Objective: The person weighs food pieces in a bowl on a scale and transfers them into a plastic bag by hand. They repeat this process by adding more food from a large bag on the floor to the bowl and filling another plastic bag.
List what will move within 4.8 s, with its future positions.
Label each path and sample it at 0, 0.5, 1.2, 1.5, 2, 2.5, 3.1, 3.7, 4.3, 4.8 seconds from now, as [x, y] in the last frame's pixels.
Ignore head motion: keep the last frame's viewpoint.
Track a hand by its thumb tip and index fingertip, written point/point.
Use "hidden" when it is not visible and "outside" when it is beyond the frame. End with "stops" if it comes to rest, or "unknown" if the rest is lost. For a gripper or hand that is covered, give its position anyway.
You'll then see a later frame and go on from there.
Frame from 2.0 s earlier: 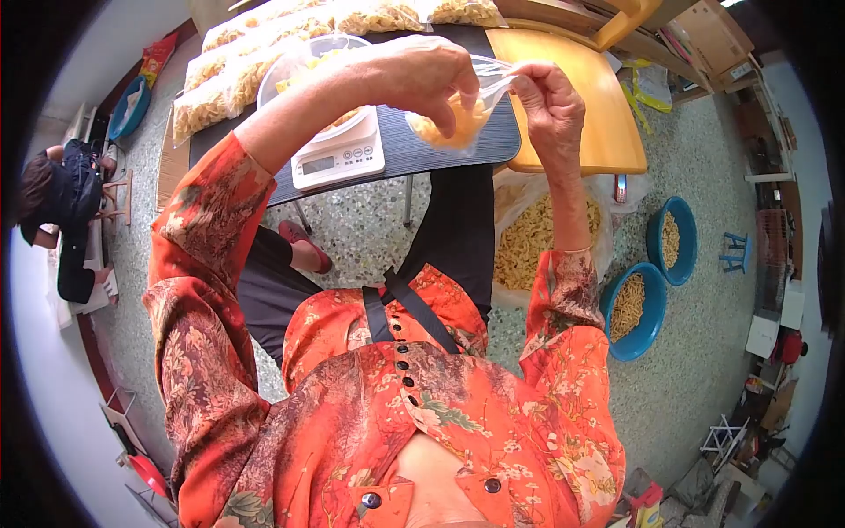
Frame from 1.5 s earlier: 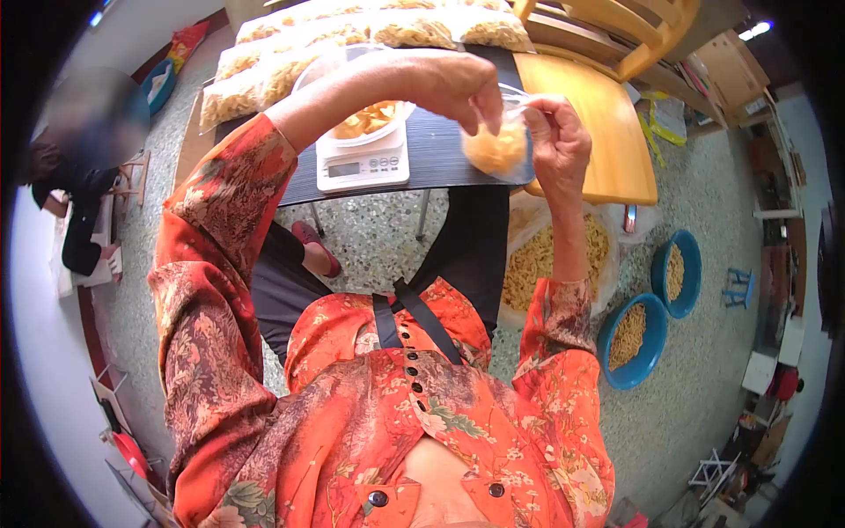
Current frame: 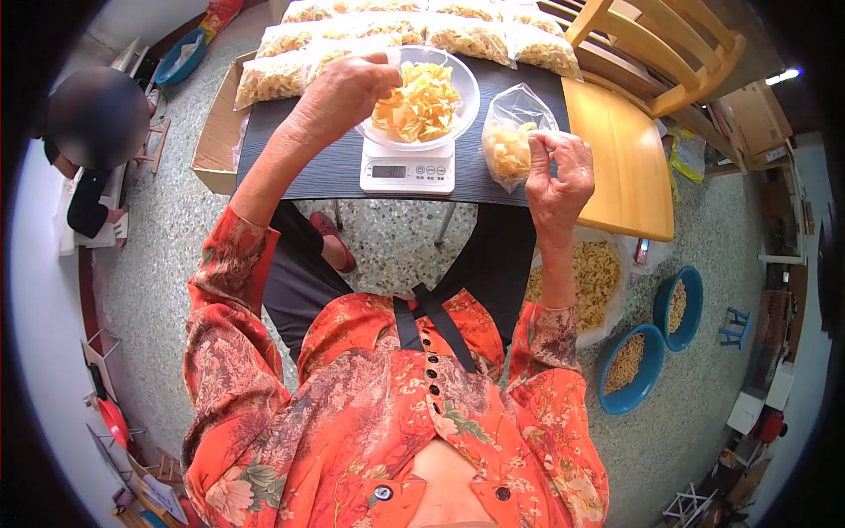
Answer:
clear plastic zip bag: [515, 139] [512, 138] [511, 139] [510, 138] [505, 141] [525, 156] [522, 149] [516, 147] [516, 144] [510, 150]
clump of yellow food pieces: [393, 87] [373, 64] [376, 64] [364, 48] [487, 90] [530, 143] hidden hidden hidden hidden
clump of yellow food pieces: hidden hidden hidden hidden hidden hidden hidden [427, 98] [395, 51] [522, 102]
left hand: [389, 91]/[393, 82] [358, 52]/[361, 44] [361, 58]/[364, 53] [335, 50]/[338, 42] [467, 77]/[470, 71] [519, 134]/[527, 135] [494, 110]/[505, 103] [411, 116]/[410, 108] [375, 43]/[378, 39] [500, 80]/[502, 78]
right hand: [531, 140]/[538, 139] [527, 142]/[533, 141] [527, 141]/[534, 141] [525, 141]/[530, 140] [510, 144]/[517, 136] [530, 160]/[535, 152] [538, 159]/[545, 155] [528, 154]/[535, 150] [523, 151]/[531, 146] [516, 153]/[524, 144]

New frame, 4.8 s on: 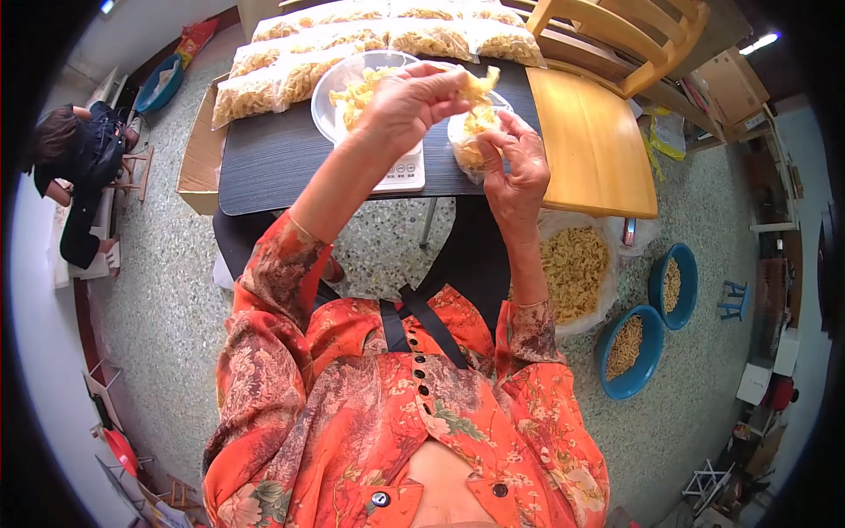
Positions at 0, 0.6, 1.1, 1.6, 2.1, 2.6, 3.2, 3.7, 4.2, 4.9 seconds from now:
clear plastic zip bag: [473, 141] [490, 150] [483, 150] [480, 140] [476, 140] [475, 140] [473, 140] [475, 148] [500, 140] [487, 143]
clump of yellow food pieces: [479, 92] [506, 131] [496, 136] hidden hidden hidden hidden hidden hidden hidden
clump of yellow food pieces: hidden hidden hidden hidden [403, 99] [369, 65] [352, 35] [484, 127] [511, 136] hidden
left hand: [455, 73]/[458, 71] [492, 145]/[493, 141] [486, 138]/[491, 135] [397, 108]/[405, 83] [393, 103]/[391, 103] [357, 66]/[360, 63] [327, 36]/[336, 31] [473, 123]/[477, 113] [466, 168]/[505, 151] [410, 91]/[417, 81]
right hand: [479, 143]/[486, 134] [491, 155]/[496, 148] [491, 149]/[497, 144] [486, 147]/[494, 145] [485, 146]/[491, 143] [483, 145]/[490, 142] [481, 143]/[488, 140] [476, 155]/[483, 149] [504, 162]/[511, 157] [501, 158]/[509, 155]

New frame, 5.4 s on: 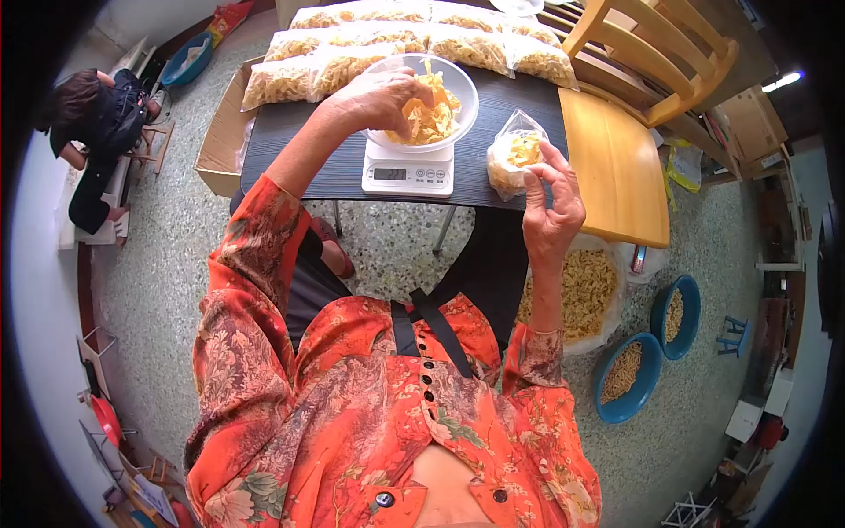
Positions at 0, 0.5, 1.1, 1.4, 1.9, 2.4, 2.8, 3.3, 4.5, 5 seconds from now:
clear plastic zip bag: [514, 156] [512, 155] [510, 155] [508, 153] [516, 166] [520, 174] [513, 188] [517, 160] [510, 157] [501, 157]
clump of yellow food pieces: hidden [419, 98] [403, 72] [420, 69] [532, 130] [543, 161] hidden hidden hidden hidden
clump of yellow food pieces: hidden hidden hidden hidden hidden hidden hidden hidden [410, 67] [412, 40]
left hand: [401, 125]/[426, 104] [402, 108]/[419, 101] [379, 62]/[384, 55] [387, 52]/[393, 44] [525, 142]/[531, 128] [529, 162]/[535, 154] [529, 178]/[533, 175] [429, 125]/[446, 109] [401, 65]/[400, 66] [386, 40]/[387, 36]
right hand: [526, 172]/[532, 168] [524, 170]/[530, 166] [521, 166]/[527, 162] [516, 162]/[522, 159] [527, 166]/[534, 162] [531, 176]/[538, 170] [536, 180]/[541, 173] [531, 173]/[537, 169] [522, 165]/[528, 159] [516, 156]/[523, 152]

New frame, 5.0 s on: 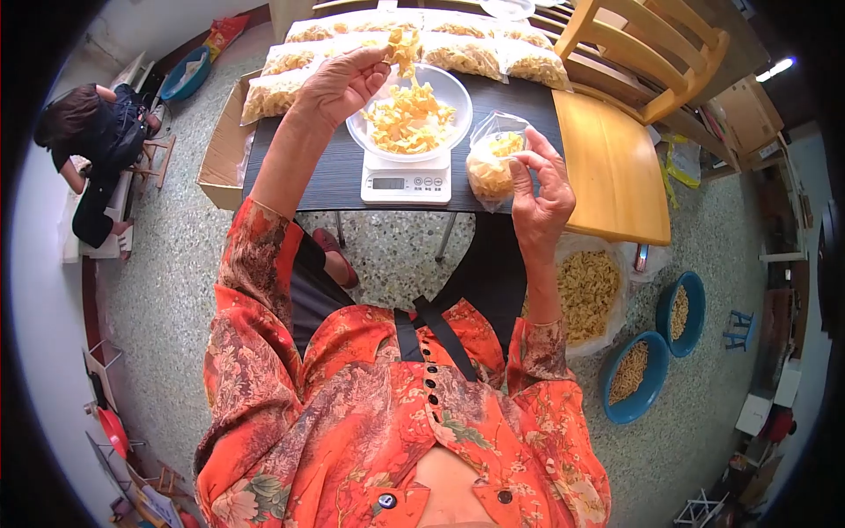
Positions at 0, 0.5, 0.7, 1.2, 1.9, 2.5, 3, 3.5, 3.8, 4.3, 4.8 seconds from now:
clear plastic zip bag: [495, 161] [499, 176] [502, 176] [503, 179] [497, 168] [496, 167] [495, 168] [495, 172] [504, 180] [503, 179] [498, 166]
clump of yellow food pieces: [404, 50] [512, 153] [517, 154] hidden hidden hidden hidden hidden hidden hidden hidden
clump of yellow food pieces: hidden hidden hidden hidden [422, 104] [418, 105] [411, 72] [505, 127] [522, 160] [522, 169] hidden
left hand: [378, 51]/[379, 48] [505, 142]/[509, 133] [497, 153]/[511, 148] [501, 167]/[504, 168] [408, 104]/[432, 88] [409, 95]/[410, 95] [395, 65]/[399, 63] [493, 120]/[496, 116] [512, 162]/[513, 157] [512, 169]/[524, 166] [379, 111]/[405, 98]
right hand: [510, 159]/[516, 155] [516, 170]/[523, 165] [516, 172]/[522, 166] [520, 178]/[525, 172] [516, 177]/[522, 173] [519, 175]/[523, 171] [514, 173]/[520, 169] [509, 168]/[516, 163] [516, 180]/[522, 174] [527, 177]/[533, 171] [520, 174]/[525, 169]

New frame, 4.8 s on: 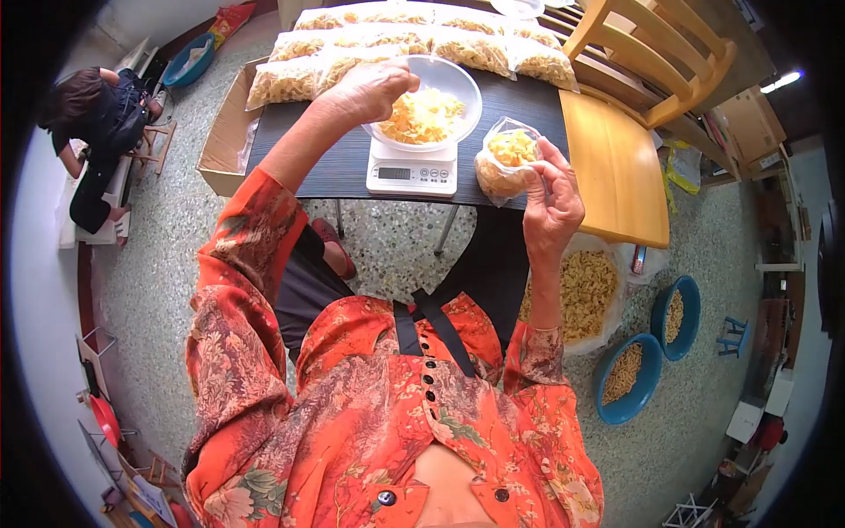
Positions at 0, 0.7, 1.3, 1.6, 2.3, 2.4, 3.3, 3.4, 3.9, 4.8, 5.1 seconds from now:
clear plastic zip bag: [506, 161] [505, 163] [504, 161] [499, 156] [514, 184] [513, 182] [507, 162] stops
clump of yellow food pieces: hidden [413, 105] [415, 76] [455, 80] hidden hidden hidden hidden hidden hidden hidden
clump of yellow food pieces: hidden hidden hidden hidden hidden hidden hidden [437, 117] [428, 100] [420, 59] [510, 82]
left hand: [387, 101]/[413, 90] [399, 98]/[403, 100] [412, 71]/[409, 71] [436, 67]/[442, 68] [526, 173]/[527, 160] [534, 181]/[537, 166] [425, 137]/[428, 111] [427, 137]/[432, 119] [423, 94]/[420, 94] [408, 48]/[412, 50] [490, 67]/[496, 72]
right hand: [527, 170]/[532, 165] [528, 170]/[532, 167] [525, 167]/[530, 163] [515, 152]/[520, 147] [531, 178]/[534, 172] [532, 180]/[535, 172] [534, 172]/[535, 167] [534, 172]/[535, 166] [533, 173]/[536, 170] [529, 168]/[534, 164] [527, 165]/[532, 159]

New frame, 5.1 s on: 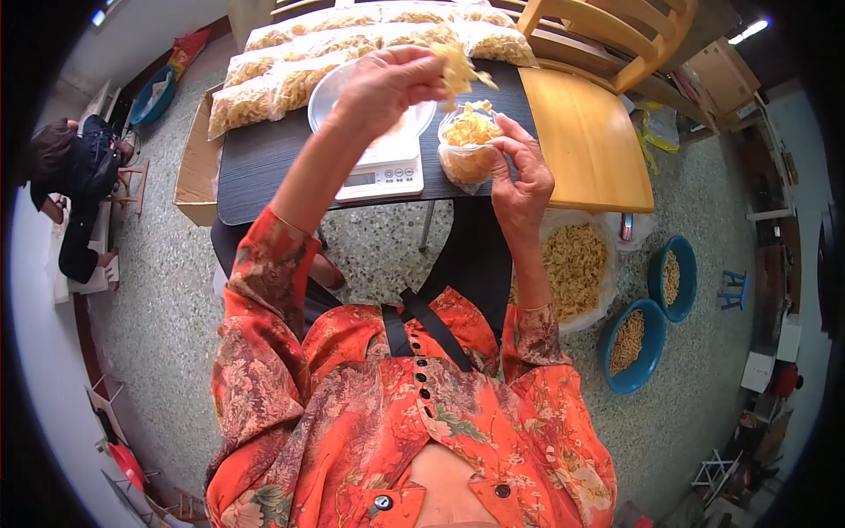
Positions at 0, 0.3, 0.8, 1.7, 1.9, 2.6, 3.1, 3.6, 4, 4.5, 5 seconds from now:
clear plastic zip bag: [469, 148] [480, 155] [492, 174] [484, 155] [490, 156] [487, 145] [480, 155] [480, 151] [486, 156] [489, 141] [475, 142]
clump of yellow food pieces: [457, 69] [506, 119] [515, 151] hidden hidden hidden hidden hidden hidden hidden hidden
left hand: [434, 57]/[442, 61] [489, 119]/[485, 113] [487, 166]/[489, 165] [476, 132]/[472, 127] [479, 137]/[472, 127] [476, 141]/[474, 127] [480, 156]/[518, 131] [475, 136]/[472, 133] [472, 142]/[474, 131] [479, 116]/[489, 111] [462, 92]/[469, 84]
right hand: [488, 149]/[492, 143] [502, 154]/[507, 147] [507, 166]/[512, 159] [526, 141]/[526, 139] [533, 137]/[531, 135] [523, 146]/[519, 140] [519, 151]/[513, 149] [531, 142]/[525, 136] [516, 143]/[522, 129] [521, 141]/[524, 134] [500, 136]/[503, 130]

